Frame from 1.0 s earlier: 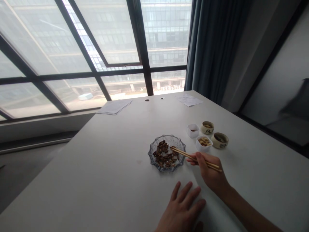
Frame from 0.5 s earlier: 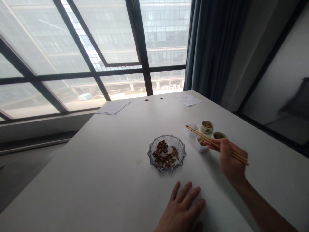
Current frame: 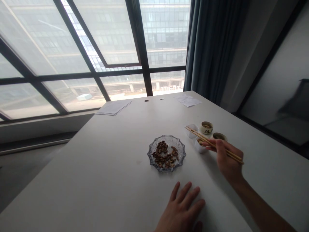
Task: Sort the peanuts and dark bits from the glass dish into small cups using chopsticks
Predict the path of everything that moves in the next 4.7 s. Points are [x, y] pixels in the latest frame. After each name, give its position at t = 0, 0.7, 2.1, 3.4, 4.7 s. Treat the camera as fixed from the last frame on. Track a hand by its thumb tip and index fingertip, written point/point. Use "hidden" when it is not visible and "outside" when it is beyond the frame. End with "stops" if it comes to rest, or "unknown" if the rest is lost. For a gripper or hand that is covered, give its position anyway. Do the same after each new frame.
pair of wooden chopsticks: [214, 145] [196, 160] [204, 151] [218, 142] [197, 159]
right hand: [216, 139]/[208, 141] [193, 155]/[189, 162] [206, 147]/[200, 148] [221, 136]/[213, 138] [196, 155]/[190, 160]

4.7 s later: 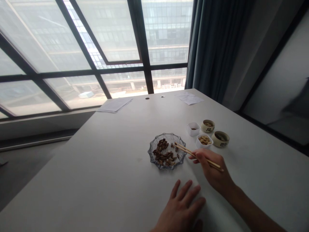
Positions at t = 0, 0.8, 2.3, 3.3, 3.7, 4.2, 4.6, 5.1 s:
pair of wooden chopsticks: [199, 157] [198, 158] [214, 149] [193, 158] [196, 157] [221, 140] [215, 146] [196, 159]
right hand: [197, 153]/[191, 158] [197, 152]/[192, 160] [216, 142]/[209, 147] [191, 156]/[187, 158] [195, 152]/[189, 155] [222, 135]/[215, 136] [216, 141]/[209, 142] [192, 156]/[189, 162]

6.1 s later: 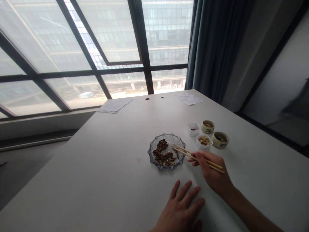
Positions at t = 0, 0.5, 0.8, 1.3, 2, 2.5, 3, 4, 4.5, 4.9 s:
pair of wooden chopsticks: [198, 158] [199, 158] [197, 159] [199, 156] [222, 141] [196, 163] [196, 161] [222, 141] [204, 153] [195, 157]
right hand: [196, 153]/[191, 159] [197, 151]/[192, 159] [194, 153]/[189, 158] [200, 147]/[195, 154] [222, 135]/[215, 138] [194, 159]/[189, 167] [195, 156]/[188, 163] [225, 136]/[216, 137] [206, 150]/[198, 152] [194, 152]/[189, 158]

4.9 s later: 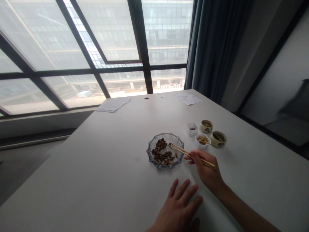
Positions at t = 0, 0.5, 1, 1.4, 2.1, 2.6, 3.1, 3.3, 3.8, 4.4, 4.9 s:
pair of wooden chopsticks: [193, 156] [195, 155] [218, 140] [212, 143] [195, 154] [193, 157] [196, 156] [196, 156] [197, 156] [193, 156] [193, 155]
small reddish-brown bit: [169, 144] [170, 143] [191, 123] hidden hidden hidden hidden hidden hidden hidden hidden
right hand: [191, 151]/[187, 157] [196, 150]/[191, 154] [221, 134]/[213, 137] [214, 140]/[206, 140] [194, 152]/[188, 152] [191, 154]/[187, 156] [196, 150]/[191, 157] [194, 150]/[191, 157] [198, 147]/[194, 156] [191, 151]/[187, 155] [192, 149]/[189, 155]

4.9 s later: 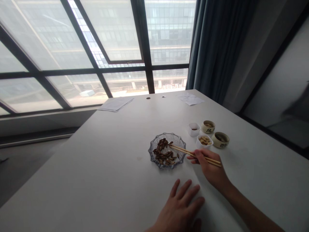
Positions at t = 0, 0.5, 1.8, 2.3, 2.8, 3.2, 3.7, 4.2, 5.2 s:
pair of wooden chopsticks: [196, 155] [195, 156] [194, 155] [219, 141] [221, 142] [195, 155] stops
right hand: [195, 149]/[191, 155] [193, 152]/[190, 157] [195, 150]/[189, 154] [222, 136]/[214, 138] [225, 137]/[216, 138] [194, 152]/[189, 153] [195, 150]/[190, 152] stops

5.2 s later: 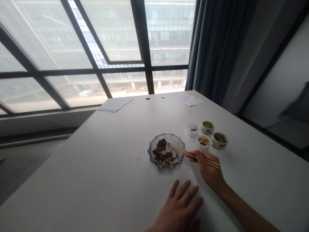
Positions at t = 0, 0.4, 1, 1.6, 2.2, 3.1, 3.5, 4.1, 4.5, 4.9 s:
pair of wooden chopsticks: [195, 156] [220, 141] [197, 154] [194, 155] [192, 157] [221, 140] [207, 148] [192, 157] [194, 157] [196, 155]
small reddish-brown bit: [168, 144] [192, 125] hidden hidden hidden hidden hidden hidden hidden hidden
right hand: [195, 151]/[189, 153] [221, 135]/[213, 138] [197, 150]/[191, 151] [193, 151]/[188, 153] [192, 152]/[185, 155] [223, 135]/[215, 136] [210, 142]/[202, 144] [191, 154]/[186, 156] [193, 151]/[188, 157] [198, 148]/[192, 153]

